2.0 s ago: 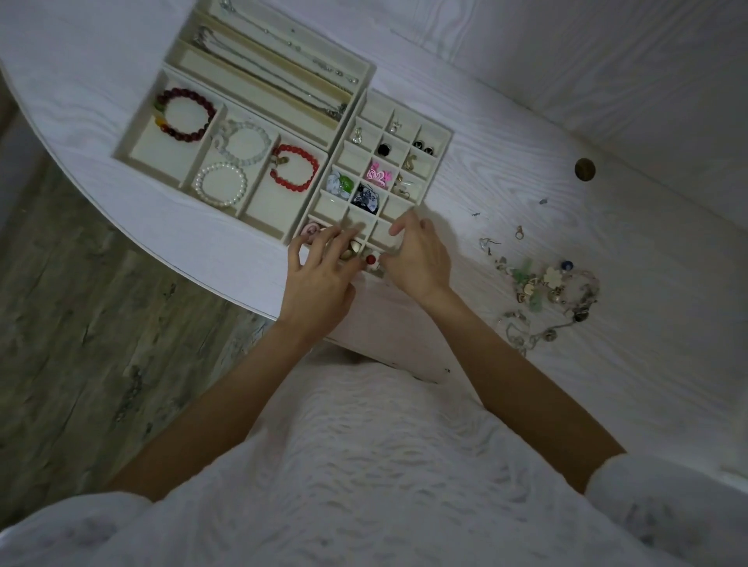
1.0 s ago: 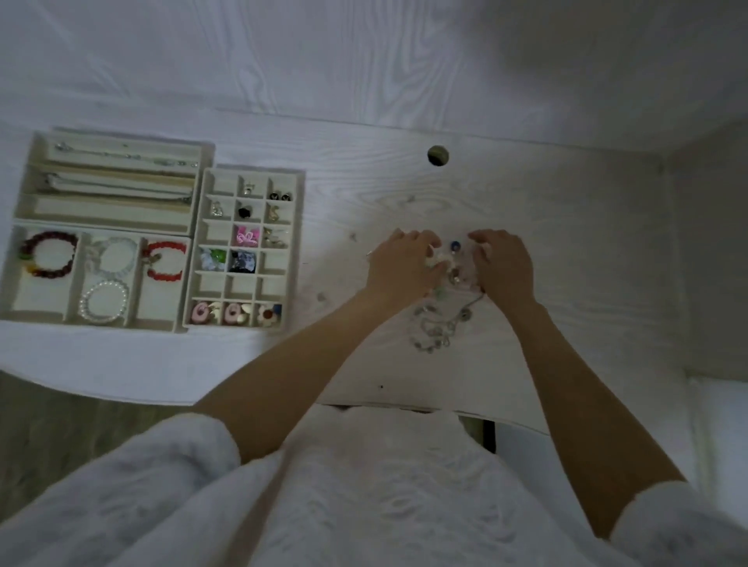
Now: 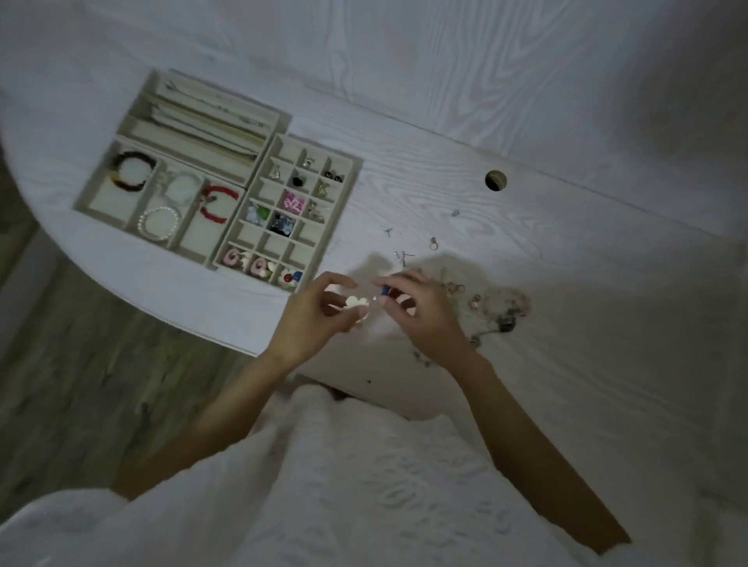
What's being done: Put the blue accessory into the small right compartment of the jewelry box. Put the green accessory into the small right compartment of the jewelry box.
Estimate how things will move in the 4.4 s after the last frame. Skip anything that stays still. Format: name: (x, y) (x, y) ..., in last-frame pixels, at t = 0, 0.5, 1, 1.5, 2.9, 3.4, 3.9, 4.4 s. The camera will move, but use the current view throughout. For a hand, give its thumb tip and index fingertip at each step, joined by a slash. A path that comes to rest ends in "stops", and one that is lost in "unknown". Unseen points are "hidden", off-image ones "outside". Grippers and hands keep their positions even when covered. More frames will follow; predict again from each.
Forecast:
blue and white flower earring: (368, 299) (279, 273) (285, 277) stops
pale green earring: (422, 280) (422, 280) (422, 280) (422, 280) (422, 280) (422, 280) (404, 285) (384, 291)
left hand: (363, 308)/(354, 294) (264, 280)/(272, 268) (268, 271)/(272, 259) (260, 275)/(272, 272) (265, 273)/(271, 274) (288, 293)/(287, 282) (288, 297)/(288, 283) (367, 299)/(370, 278)
right hand: (381, 297)/(373, 282) (291, 275)/(278, 263) (289, 288)/(284, 266) (284, 283)/(292, 282) (291, 275)/(290, 278) (364, 289)/(360, 282) (432, 281)/(440, 277) (400, 285)/(393, 286)

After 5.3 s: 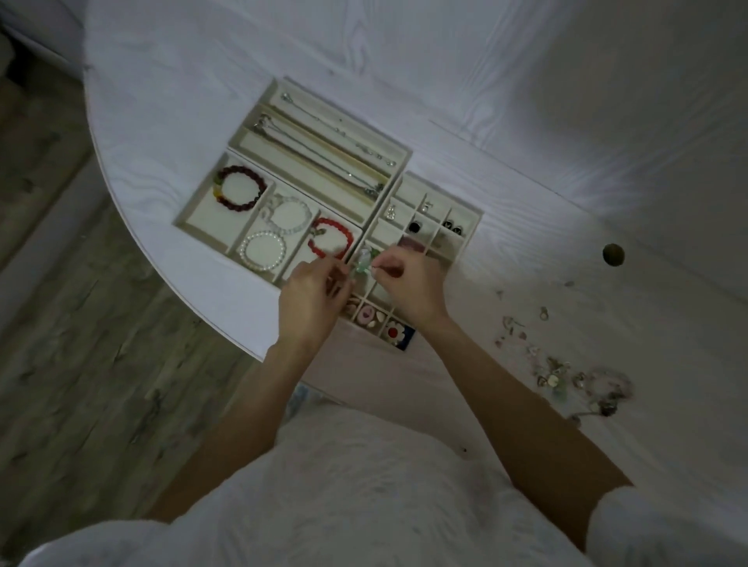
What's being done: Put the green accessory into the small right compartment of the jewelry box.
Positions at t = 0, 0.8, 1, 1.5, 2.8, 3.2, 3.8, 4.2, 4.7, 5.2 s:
pale green earring: (365, 262) (352, 272) (352, 273) (351, 273) hidden (354, 278) stops
pale green earring: (559, 387) (559, 387) (559, 387) (559, 387) (559, 387) (567, 387) (591, 381) (552, 366) (461, 345) (357, 274)
left hand: (349, 280)/(344, 273) (340, 288)/(337, 280) (343, 285)/(342, 280) (339, 288)/(337, 286) (357, 290)/(351, 285) (417, 326)/(420, 305) (582, 382)/(595, 364) (549, 371)/(541, 364) (457, 348)/(468, 337) (340, 282)/(345, 262)
right hand: (374, 267)/(372, 263) (367, 282)/(368, 280) (367, 281)/(370, 277) (360, 284)/(369, 284) (409, 296)/(403, 296) (567, 394)/(573, 389) (601, 389)/(601, 379) (559, 367)/(561, 359) (463, 352)/(476, 344) (372, 283)/(366, 278)

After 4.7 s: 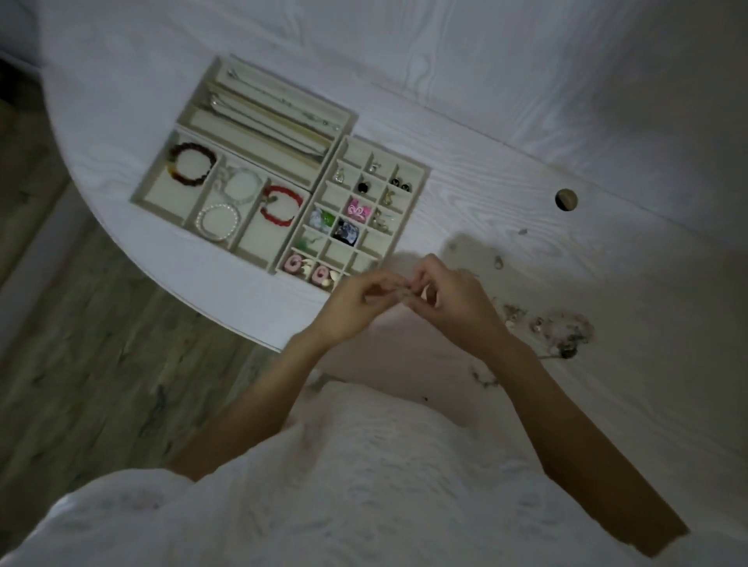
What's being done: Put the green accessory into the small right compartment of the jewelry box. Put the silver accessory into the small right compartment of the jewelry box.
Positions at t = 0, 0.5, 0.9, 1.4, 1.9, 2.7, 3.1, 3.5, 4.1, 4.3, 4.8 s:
pale green earring: (404, 290) (305, 234) (309, 242) stops
silver earring: (463, 271) (463, 271) (463, 271) (463, 271) (463, 271) (463, 271) (463, 271) (463, 271) (452, 276) (441, 246) (367, 238)
left hand: (401, 294)/(411, 283) (288, 242)/(293, 223) (275, 255)/(282, 228) (289, 251)/(291, 244) (289, 235)/(292, 234) (313, 255)/(310, 246) (369, 291)/(368, 266) (372, 289)/(373, 270) (371, 287)/(374, 271) (368, 271)/(366, 262) (295, 250)/(293, 228)
right hand: (405, 295)/(414, 285) (320, 241)/(314, 236) (328, 239)/(326, 240) (321, 235)/(326, 241) (326, 235)/(329, 240) (337, 243)/(335, 242) (487, 297)/(495, 279) (481, 289)/(480, 284) (458, 274)/(461, 273) (440, 246)/(437, 241) (373, 230)/(372, 228)

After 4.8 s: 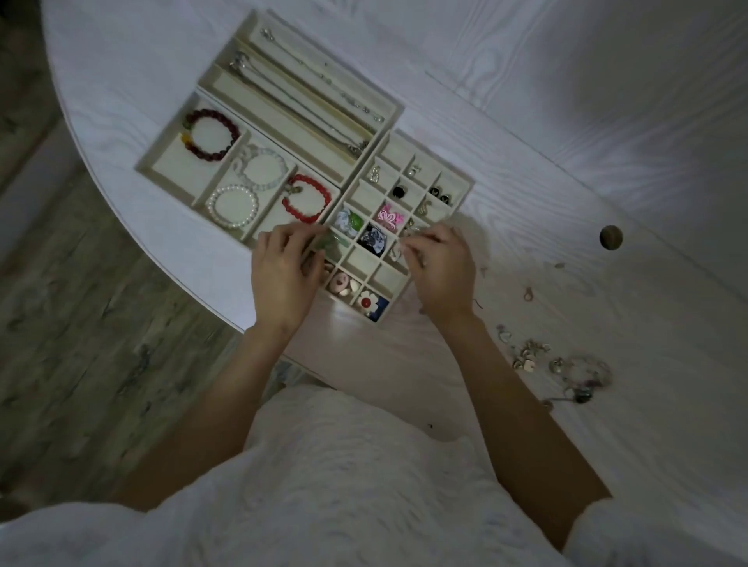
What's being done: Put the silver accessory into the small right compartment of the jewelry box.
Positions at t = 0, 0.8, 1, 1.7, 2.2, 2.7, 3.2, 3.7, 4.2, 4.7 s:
silver earring: (504, 334) (504, 334) (504, 334) (504, 334) (504, 334) (497, 336) (501, 337) (443, 272) (405, 258) (406, 258)
left hand: (317, 253)/(318, 229) (311, 245)/(311, 224) (310, 246)/(311, 224) (316, 250)/(317, 228) (404, 302)/(415, 275) (393, 297)/(397, 277) (395, 296)/(398, 277) (401, 301)/(392, 283) (389, 301)/(392, 289) (386, 303)/(391, 290)
right hand: (406, 245)/(404, 241) (400, 263)/(398, 258) (409, 262)/(404, 248) (413, 267)/(400, 257) (524, 341)/(529, 326) (497, 335)/(500, 332) (497, 331)/(498, 330) (445, 266)/(446, 266) (425, 258)/(421, 255) (415, 268)/(414, 268)

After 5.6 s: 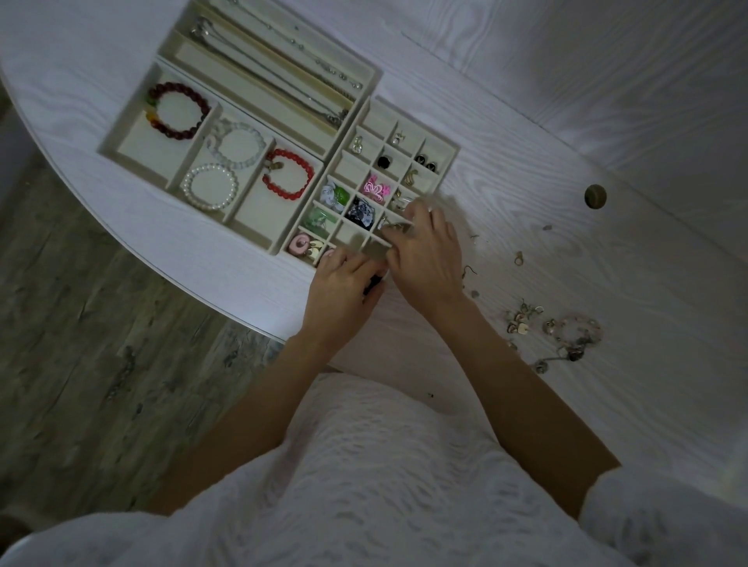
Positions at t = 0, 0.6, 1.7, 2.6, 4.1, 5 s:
small gold loop earring: (519, 258) (519, 258) (517, 254) (352, 164) (348, 175) (345, 178)
left hand: (379, 276)/(377, 271) (372, 241)/(377, 231) (397, 276)/(401, 247) (300, 208)/(299, 191) (297, 210)/(297, 193) (308, 210)/(304, 191)
right hand: (401, 244)/(392, 237) (410, 242)/(408, 246) (518, 255)/(522, 255) (350, 156)/(346, 149) (350, 167)/(361, 169) (375, 175)/(379, 170)

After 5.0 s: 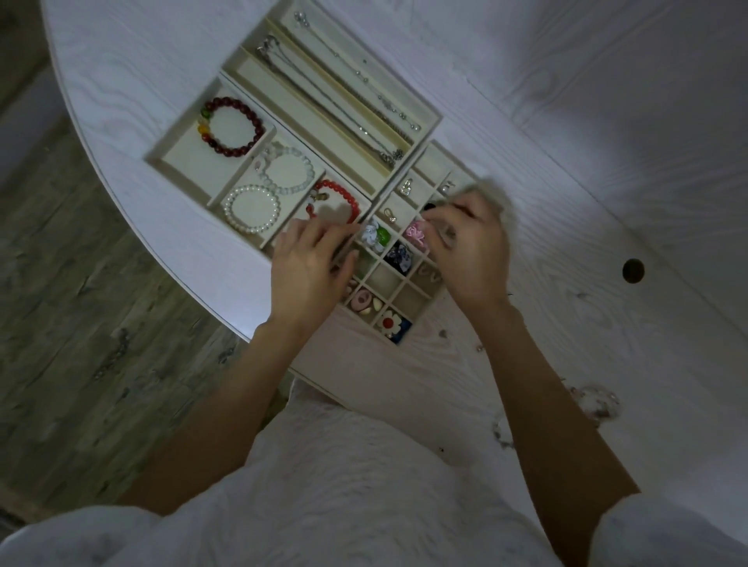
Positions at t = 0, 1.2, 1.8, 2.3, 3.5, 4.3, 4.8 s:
tiny silver stud earring: hidden (503, 307) (441, 162) (432, 171) (424, 165) stops
tiny silver stud earring: (581, 297) (581, 297) (581, 297) (581, 297) hidden (554, 289) (499, 194)
left hand: (351, 248)/(350, 226) (415, 322)/(426, 302) (355, 233)/(350, 217) (349, 237)/(344, 223) (403, 250)/(398, 229) (443, 290)/(449, 273) (408, 236)/(407, 223)
right hand: (425, 222)/(429, 216) (515, 312)/(505, 307) (445, 159)/(441, 158) (441, 166)/(439, 172) (542, 267)/(535, 262) (560, 299)/(553, 297) (503, 198)/(492, 196)

